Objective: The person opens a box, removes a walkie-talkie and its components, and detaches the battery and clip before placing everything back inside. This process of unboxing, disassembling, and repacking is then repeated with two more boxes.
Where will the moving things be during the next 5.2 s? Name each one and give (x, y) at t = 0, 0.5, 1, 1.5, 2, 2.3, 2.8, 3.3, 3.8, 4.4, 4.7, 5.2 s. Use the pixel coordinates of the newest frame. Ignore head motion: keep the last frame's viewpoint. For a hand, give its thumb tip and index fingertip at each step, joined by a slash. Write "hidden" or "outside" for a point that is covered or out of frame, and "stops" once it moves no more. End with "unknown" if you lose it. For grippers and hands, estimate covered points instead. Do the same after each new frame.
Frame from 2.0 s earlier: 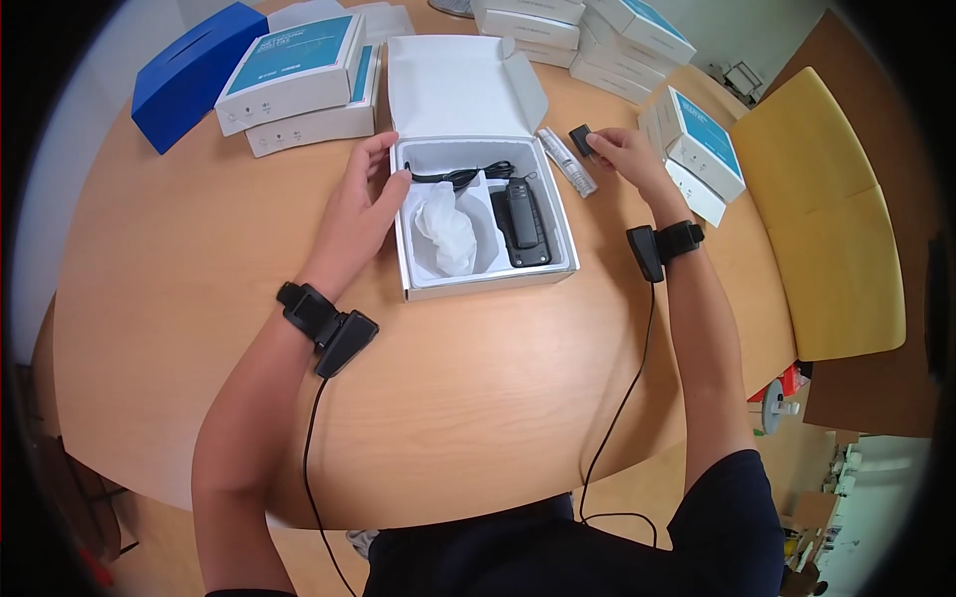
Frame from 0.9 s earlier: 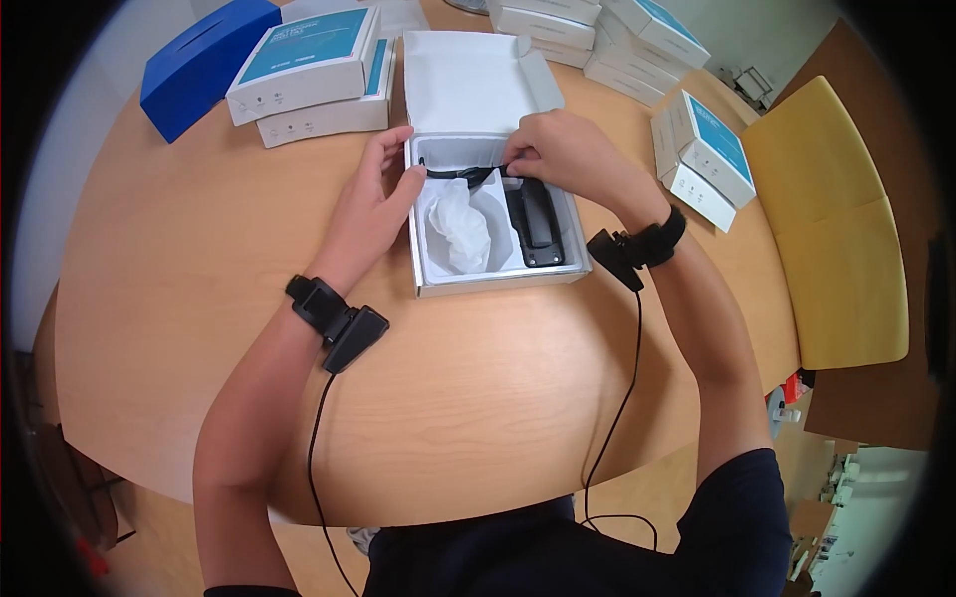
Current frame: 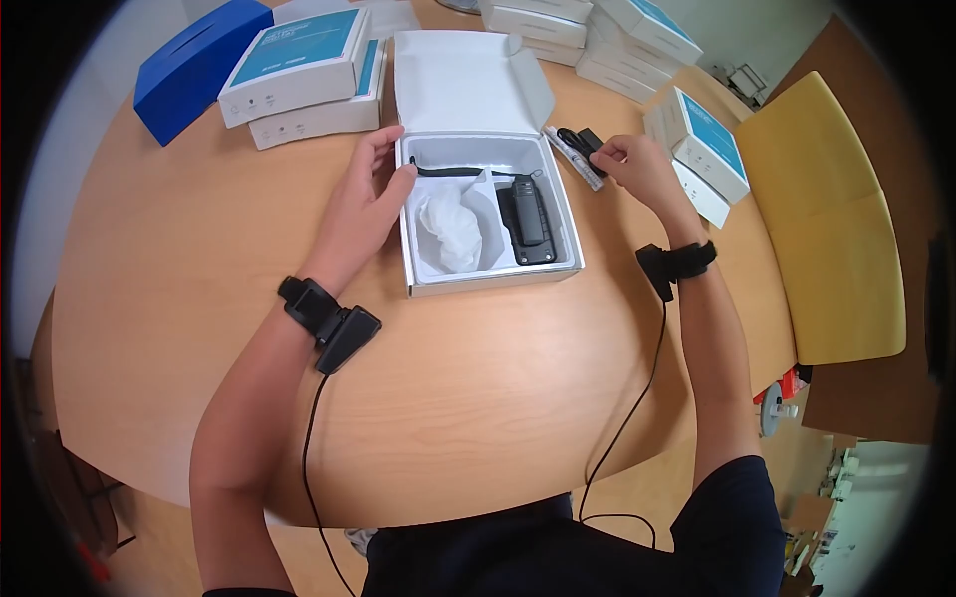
black power adapter: (590, 140) (590, 140) (590, 140) (590, 140) (590, 140) (590, 140) (590, 140) (590, 140) (590, 143) (563, 104) (457, 202) (442, 248)
black wrist strap: (457, 172) (453, 173) (456, 145) (580, 156) (580, 175) stops
right hand: (597, 156)/(602, 156) (466, 155)/(481, 172) (481, 132)/(483, 154) (587, 112)/(587, 152) (614, 123)/(614, 125) (600, 141)/(603, 135) (593, 147)/(601, 138) (607, 129)/(610, 127) (594, 149)/(601, 139) (581, 116)/(574, 107) (488, 214)/(478, 184) (472, 247)/(452, 230)

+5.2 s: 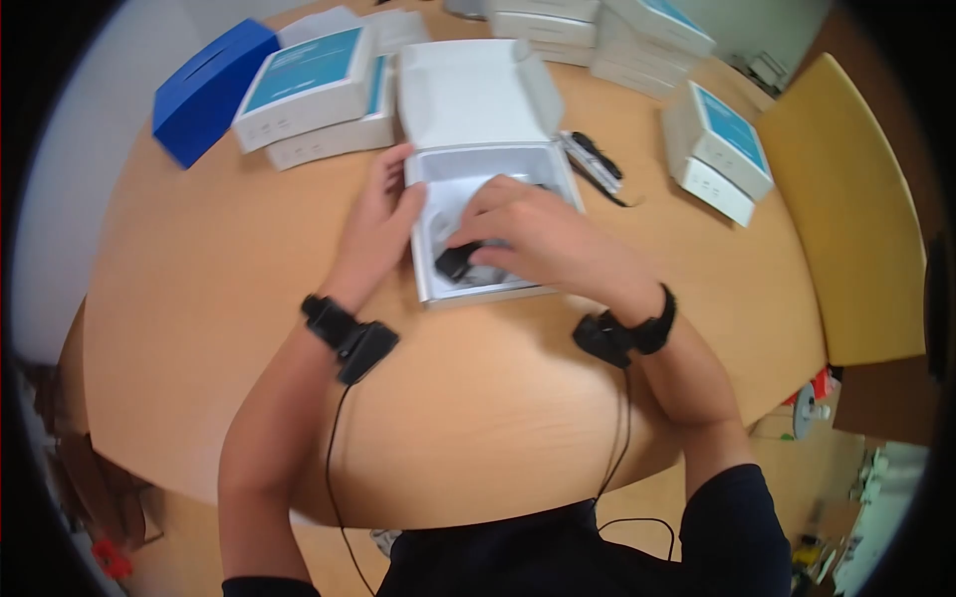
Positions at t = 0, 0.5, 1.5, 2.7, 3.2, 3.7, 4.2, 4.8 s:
coiled black USB cable: (597, 154) (597, 154) (508, 146) (504, 181) stops
black wrist strap: (596, 184) (596, 184) (596, 184) (596, 184) (596, 184) (596, 184) (595, 124) (483, 173)
slim white packet: (592, 166) (592, 166) hidden (590, 156) (515, 125) (490, 179) stops
right hand: (484, 260)/(464, 244) (606, 133)/(606, 129) (536, 158)/(537, 149) (598, 160)/(604, 152) (540, 141)/(538, 127) (582, 132)/(583, 130) (601, 136)/(606, 137) (522, 159)/(521, 149)

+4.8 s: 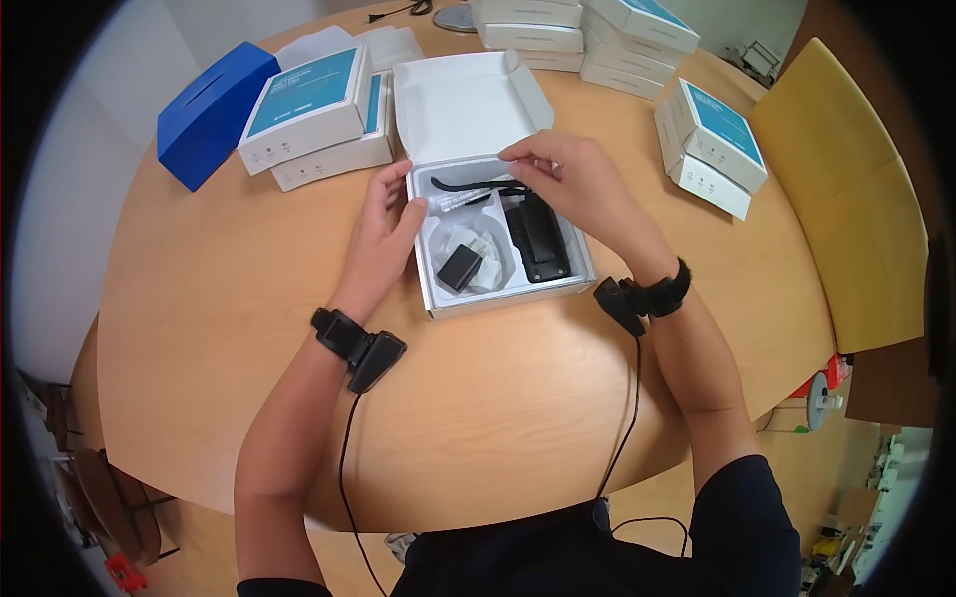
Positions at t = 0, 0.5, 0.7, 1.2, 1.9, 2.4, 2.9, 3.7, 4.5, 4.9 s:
black walkie-talkie body: (538, 245) (539, 246) (540, 244) (528, 189) (439, 153) (449, 146) (453, 148) (431, 143) (368, 71) (404, 36)
black battery with belt clip: (539, 234) (541, 242) (542, 240) (535, 182) (438, 141) (447, 139) (449, 142) (451, 136) (563, 85) (615, 71)
black wrist strap: (478, 185) (499, 172) stops
left hand: (420, 201)/(412, 166) (420, 201)/(410, 166) (418, 202)/(409, 165) (411, 188)/(402, 160) (399, 106)/(458, 107) (398, 89)/(463, 105) (412, 91)/(460, 120) (401, 85)/(449, 106) (293, 56)/(372, 28) (426, 54)/outside
right hand: (516, 169)/(514, 160) (520, 220)/(541, 207) (529, 214)/(541, 198) (551, 153)/(553, 153) (527, 131)/(506, 158) (481, 186)/(467, 188) (478, 198)/(463, 186) (481, 190)/(495, 133) (600, 125)/(533, 77) (651, 118)/(576, 43)

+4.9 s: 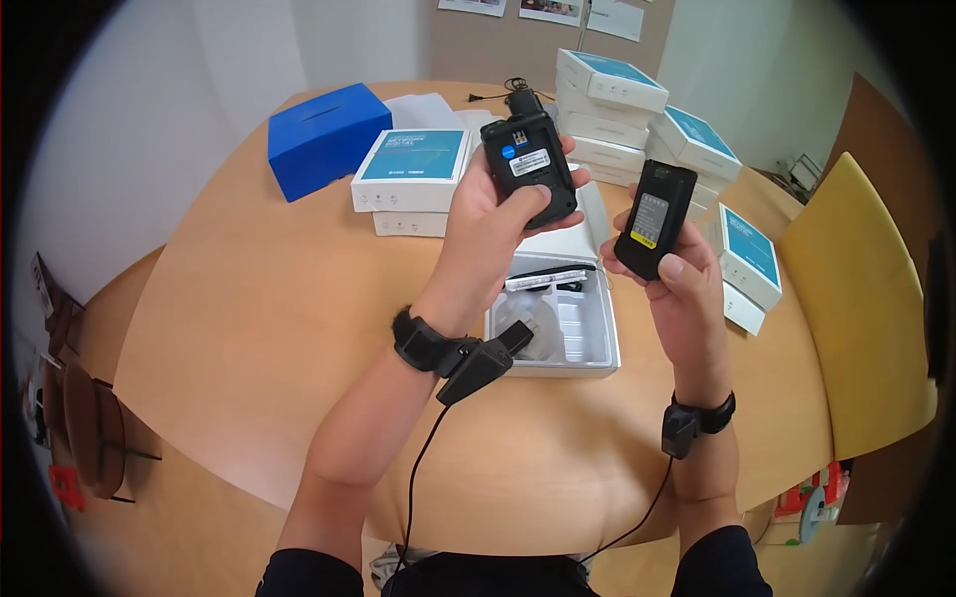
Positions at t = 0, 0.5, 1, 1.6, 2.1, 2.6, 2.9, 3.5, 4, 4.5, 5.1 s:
black walkie-talkie body: (529, 166) (550, 172) (570, 186) (571, 209) (533, 238) (544, 226) (556, 229) (585, 235) (590, 246) (580, 254) (584, 328)
black battery with belt clip: (654, 219) (611, 230) (597, 237) (591, 247) (570, 246) (559, 253) (564, 249) (578, 247) (581, 245) (581, 247) (588, 320)
left hand: (543, 188)/(540, 130) (559, 203)/(554, 133) (622, 235)/(583, 162) (586, 211)/(588, 200) (512, 221)/(549, 225) (534, 213)/(551, 213) (579, 236)/(566, 208) (611, 254)/(598, 212) (614, 259)/(601, 222) (599, 237)/(582, 242) (533, 245)/(509, 246)
right hand: (665, 259)/(634, 195) (597, 283)/(630, 196) (574, 278)/(621, 200) (574, 287)/(605, 202) (560, 273)/(582, 227) (549, 288)/(582, 215) (542, 296)/(586, 210) (561, 299)/(619, 195) (566, 291)/(617, 211) (574, 294)/(608, 202) (592, 358)/(577, 287)

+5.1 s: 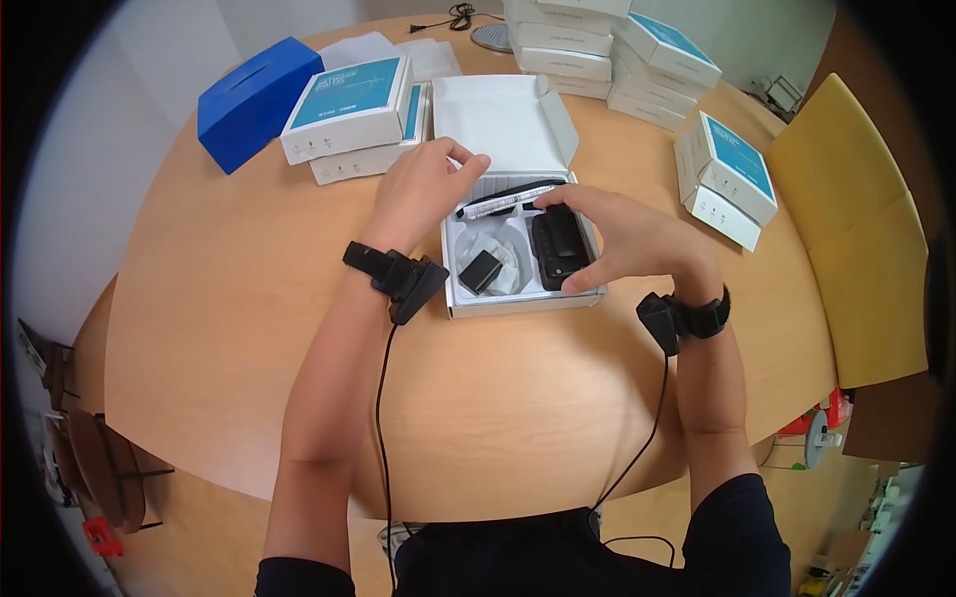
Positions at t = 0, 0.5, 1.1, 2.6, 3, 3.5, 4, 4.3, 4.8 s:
left hand: (487, 162)/(461, 168) (473, 173)/(458, 173) (439, 157)/(432, 165) (452, 193)/(443, 150) (451, 201)/(445, 158) (454, 201)/(447, 151) (438, 193)/(449, 171) (451, 205)/(451, 178) (453, 212)/(453, 176)
right hand: (572, 285)/(545, 204) (558, 244)/(547, 205) (593, 169)/(574, 173) (606, 182)/(575, 178) (604, 184)/(580, 167) (594, 195)/(579, 168) (602, 200)/(581, 178) (585, 197)/(572, 177) (575, 200)/(565, 173)

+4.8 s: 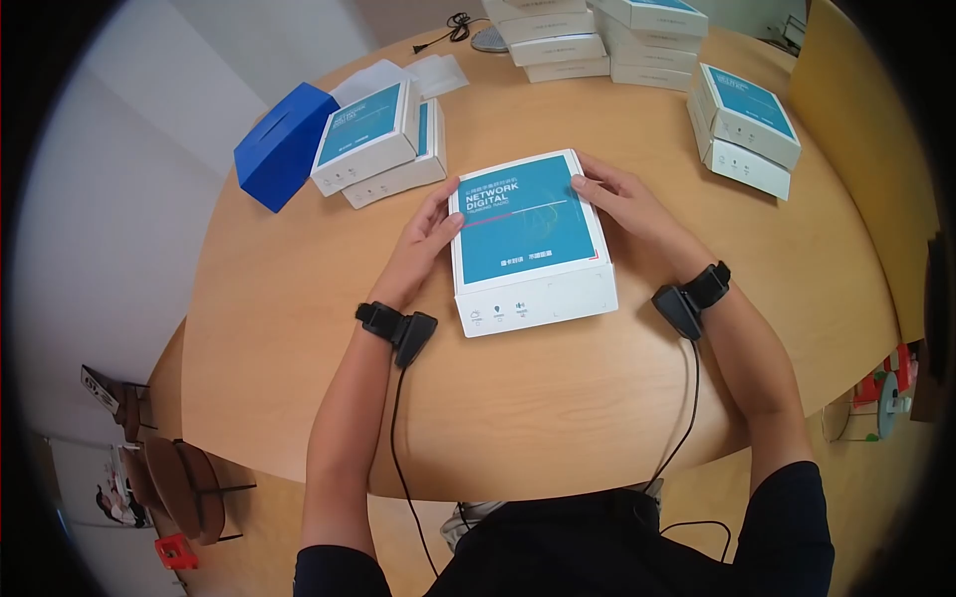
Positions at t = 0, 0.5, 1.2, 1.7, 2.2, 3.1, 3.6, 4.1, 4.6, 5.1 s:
white cardboard box with teal lid: (527, 230) (554, 208) (496, 199) (493, 199) (507, 201) stops
left hand: (460, 214)/(460, 181) (493, 243)/(484, 172) (466, 217)/(438, 177) (463, 218)/(444, 183) (478, 227)/(455, 188) (381, 186)/(426, 156) (375, 148)/(423, 139) (375, 131)/(411, 124) (376, 140)/(425, 119) (379, 154)/(420, 129)
right hand: (574, 179)/(566, 156) (612, 153)/(581, 157) (589, 162)/(564, 115) (600, 139)/(574, 108) (598, 131)/(581, 116) (572, 190)/(561, 138) (571, 195)/(562, 133) (568, 195)/(563, 124) unknown

